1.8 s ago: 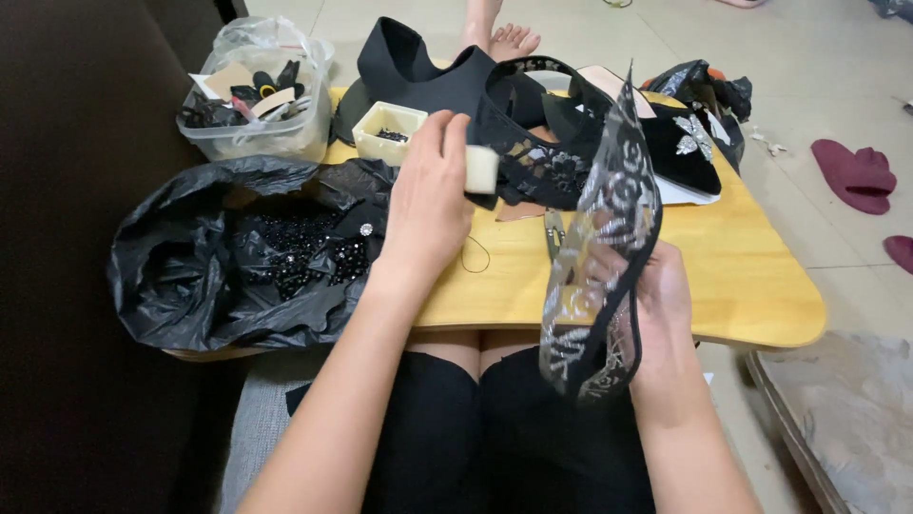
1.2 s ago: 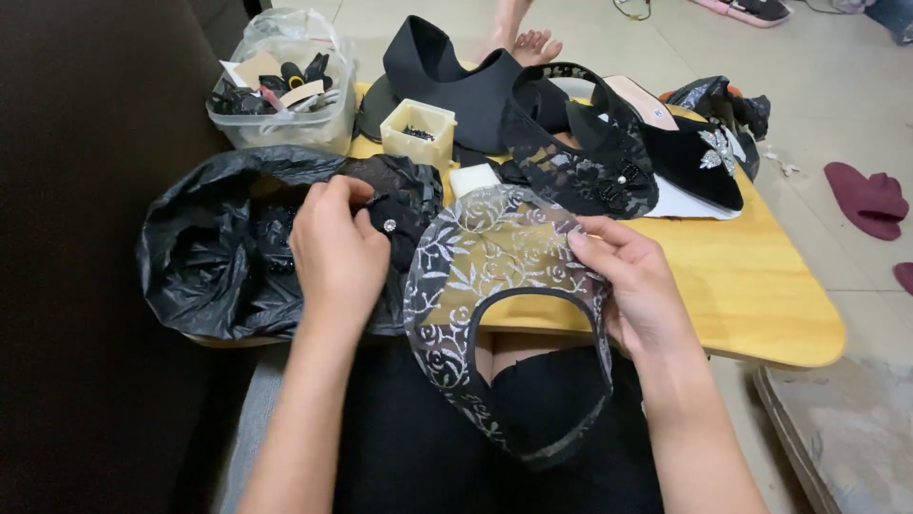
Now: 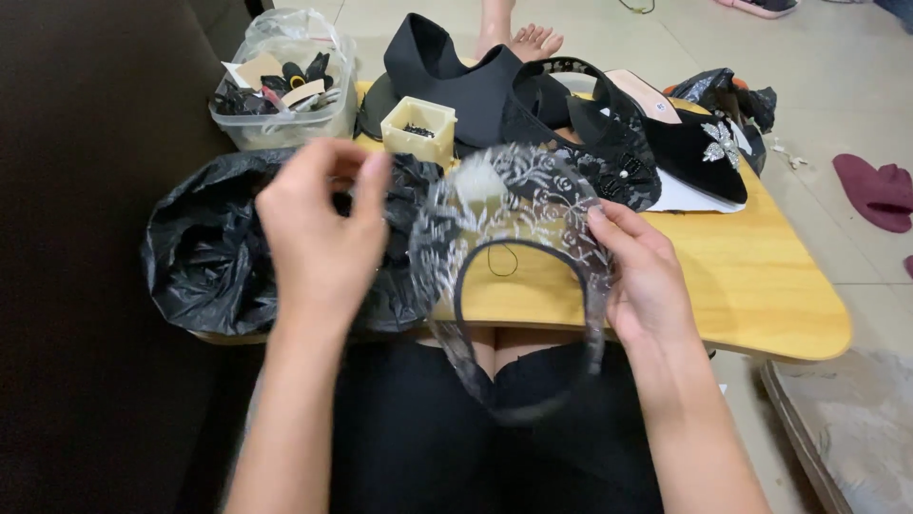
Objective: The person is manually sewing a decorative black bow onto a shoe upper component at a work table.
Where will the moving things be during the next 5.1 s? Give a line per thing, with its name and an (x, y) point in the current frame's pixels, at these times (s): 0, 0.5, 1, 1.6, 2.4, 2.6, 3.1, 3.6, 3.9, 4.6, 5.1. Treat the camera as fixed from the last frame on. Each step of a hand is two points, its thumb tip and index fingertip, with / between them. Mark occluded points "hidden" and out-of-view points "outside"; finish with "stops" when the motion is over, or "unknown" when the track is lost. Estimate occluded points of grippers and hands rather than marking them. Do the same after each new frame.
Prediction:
sheer lace shoe upper with silver floral pattern: (514, 221) (556, 196) (492, 178) (668, 156) (659, 229) (659, 228) (659, 230) (654, 228) (662, 223) (661, 218) (680, 242)
left hand: (384, 158)/(377, 161) (544, 203)/(549, 199) (500, 200)/(482, 195) (543, 273)/(515, 250) (538, 258)/(518, 243) (537, 256)/(520, 243) (523, 251)/(509, 242) (535, 256)/(530, 233) (542, 253)/(529, 235) (522, 252)/(515, 241) (494, 272)/(497, 263)
right hand: (599, 220)/(593, 209) (594, 191)/(589, 178) (555, 205)/(511, 228) (578, 184)/(575, 186) (564, 200)/(558, 218) (563, 197)/(560, 216) (562, 199)/(559, 223) (583, 190)/(601, 216) (583, 188)/(598, 213) (576, 196)/(603, 212) (620, 180)/(615, 190)

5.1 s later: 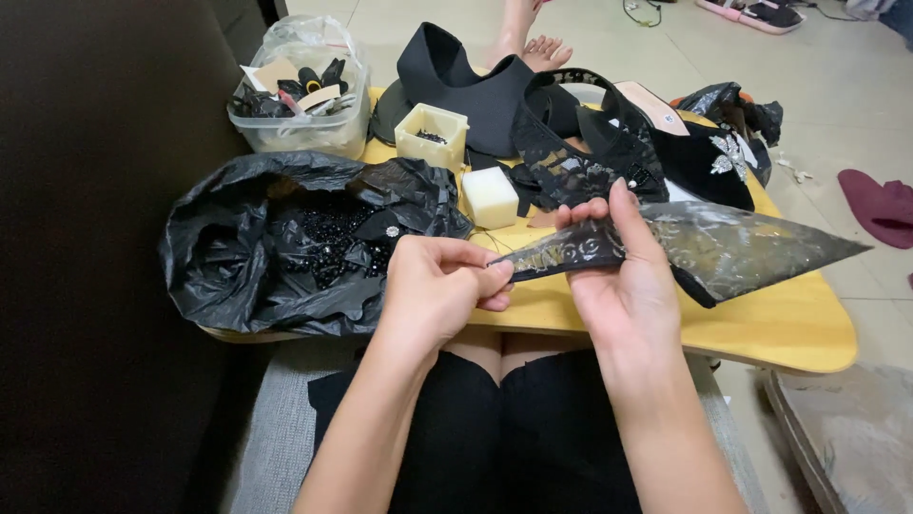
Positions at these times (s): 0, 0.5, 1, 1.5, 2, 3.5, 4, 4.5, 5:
sheer lace shoe upper with silver floral pattern: (685, 246) (665, 223) (632, 217) (579, 202) (575, 197) (477, 258) (561, 228) (561, 201) (593, 214)
left hand: (500, 272)/(503, 263) (481, 272)/(484, 263) (458, 255)/(458, 245) (405, 240)/(404, 234) (404, 243)/(403, 237) (421, 249)/(425, 249) (414, 249)/(423, 245) (415, 244)/(417, 243) (456, 254)/(455, 239)
right hand: (627, 183)/(621, 193) (697, 194)/(648, 163) (686, 190)/(664, 214) (651, 185)/(653, 199) (672, 150)/(647, 193) (433, 220)/(449, 195) (679, 162)/(647, 171) (453, 252)/(442, 302) (440, 220)/(410, 221)

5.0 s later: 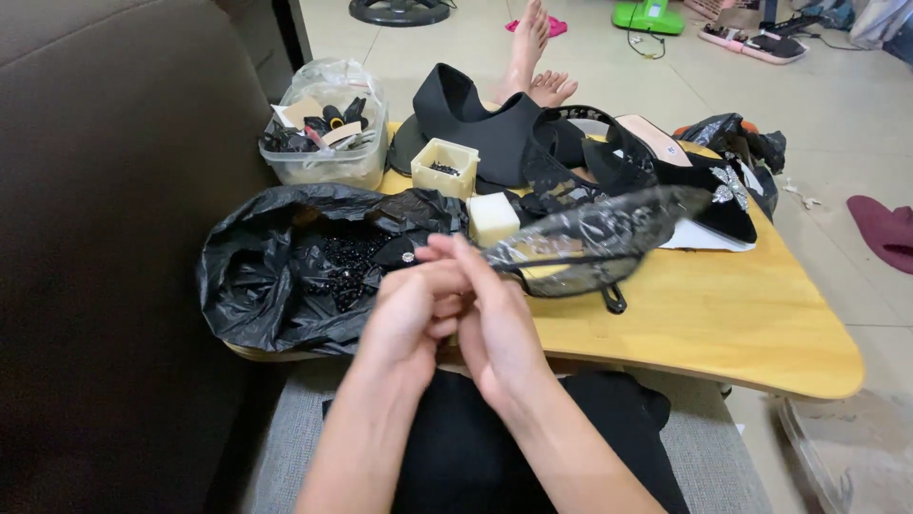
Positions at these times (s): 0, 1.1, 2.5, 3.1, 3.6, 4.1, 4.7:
sheer lace shoe upper with silver floral pattern: (599, 236) (694, 224) (661, 221) (596, 223) (586, 219) (602, 225) (600, 228)
left hand: (469, 273)/(468, 259) (525, 279)/(523, 277) (534, 317)/(532, 318) (477, 289)/(479, 288) (463, 289)/(461, 288) (471, 296)/(469, 292) (460, 295)/(461, 289)
right hand: (454, 241)/(426, 242) (635, 189)/(611, 201) (717, 202)/(671, 170) (644, 193)/(640, 214) (673, 195)/(654, 196) (702, 199)/(693, 207) (693, 203)/(679, 208)

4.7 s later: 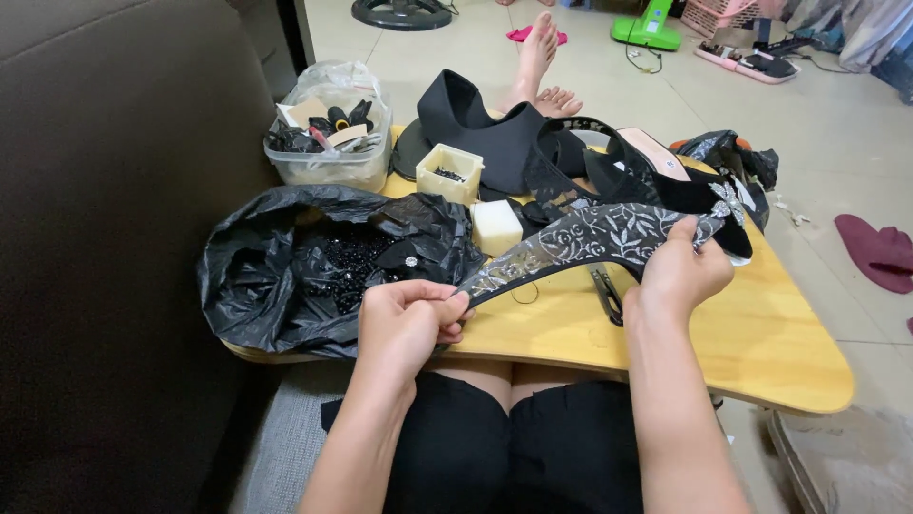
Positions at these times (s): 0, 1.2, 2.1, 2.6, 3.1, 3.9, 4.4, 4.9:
sheer lace shoe upper with silver floral pattern: (599, 237) (617, 268) (531, 286) (528, 306) (517, 313) (517, 324) (485, 330) (430, 345)
left hand: (460, 301)/(461, 295) (459, 260)/(473, 292) (536, 289)/(522, 276) (535, 292)/(521, 284) (525, 298)/(514, 290) (554, 280)/(511, 249) (521, 281)/(505, 262) (439, 289)/(427, 281)
right hand: (690, 215)/(677, 219) (682, 201)/(674, 199) (558, 237)/(569, 243) (565, 248)/(568, 253) (570, 255)/(567, 258) (555, 266)/(559, 266) (524, 273)/(523, 275) (447, 283)/(447, 287)

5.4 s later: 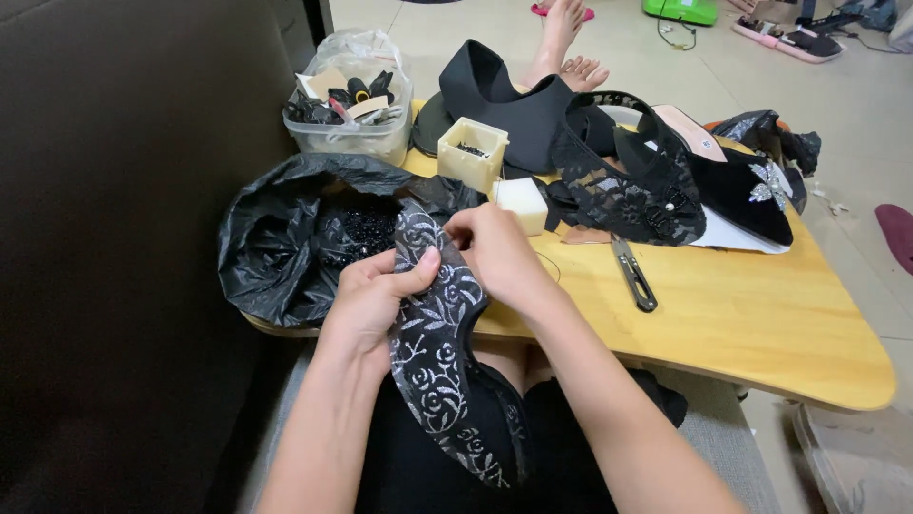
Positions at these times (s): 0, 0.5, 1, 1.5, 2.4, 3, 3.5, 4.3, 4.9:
sheer lace shoe upper with silver floral pattern: (435, 321) (452, 318) (491, 342) (490, 342) (493, 334) (493, 322) (508, 311) (517, 299) (513, 298)
black bow with rhinestone center: (475, 212) (521, 185) (543, 263) (540, 267) (528, 277) (521, 269) (504, 267) (503, 262) (495, 260)
left hand: (435, 256)/(431, 258) (459, 255)/(462, 255) (514, 290)/(513, 281) (518, 291)/(518, 281) (515, 264)/(517, 268) (518, 280)/(512, 260) (499, 270)/(482, 257) (501, 268)/(486, 253) (492, 268)/(479, 247)
right hand: (441, 247)/(441, 246) (532, 187)/(530, 183) (560, 255)/(545, 251) (556, 261)/(542, 258) (537, 277)/(534, 259) (539, 269)/(551, 253) (523, 280)/(528, 254) (570, 233)/(559, 237) (627, 254)/(596, 244)

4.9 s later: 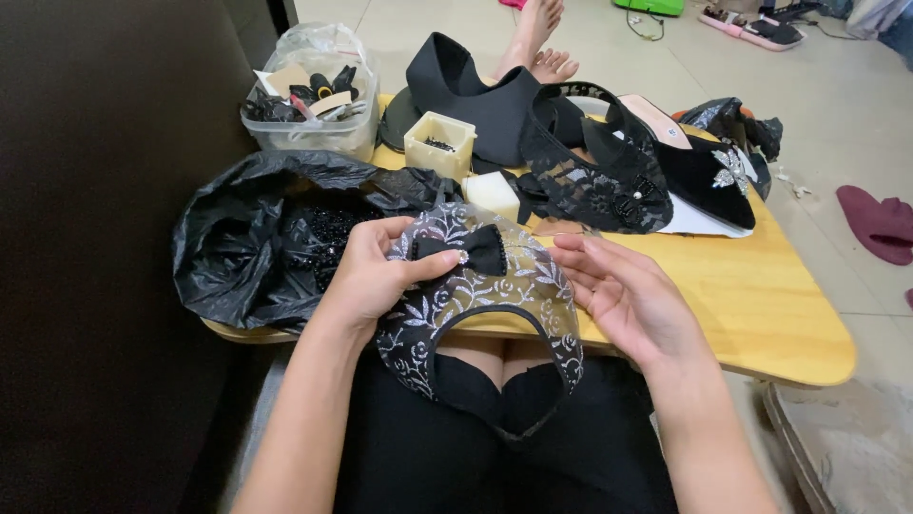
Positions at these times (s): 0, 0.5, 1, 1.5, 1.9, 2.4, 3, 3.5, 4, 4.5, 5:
sheer lace shoe upper with silver floral pattern: (482, 293) (477, 292) (480, 286) (479, 285) (480, 285) (487, 278) (491, 280) (491, 294) (493, 277) (488, 273) (497, 281)
black bow with rhinestone center: (462, 256) (457, 254) (427, 246) (427, 248) (426, 247) (420, 245) (424, 245) (487, 250) (497, 236) (481, 237) (492, 242)
left hand: (459, 263)/(447, 242) (451, 262)/(445, 237) (423, 255)/(425, 220) (422, 255)/(427, 222) (420, 255)/(425, 221) (421, 249)/(426, 212) (420, 250)/(425, 210) (485, 256)/(469, 226) (487, 241)/(479, 215) (478, 244)/(466, 216) (489, 248)/(478, 221)
right hand: (593, 245)/(564, 236) (595, 243)/(566, 233) (593, 240)/(564, 232) (592, 240)/(565, 230) (592, 240)/(566, 229) (594, 243)/(567, 237) (596, 246)/(570, 238) (587, 235)/(557, 231) (527, 235)/(520, 234) (570, 236)/(554, 232) (565, 238)/(545, 237)

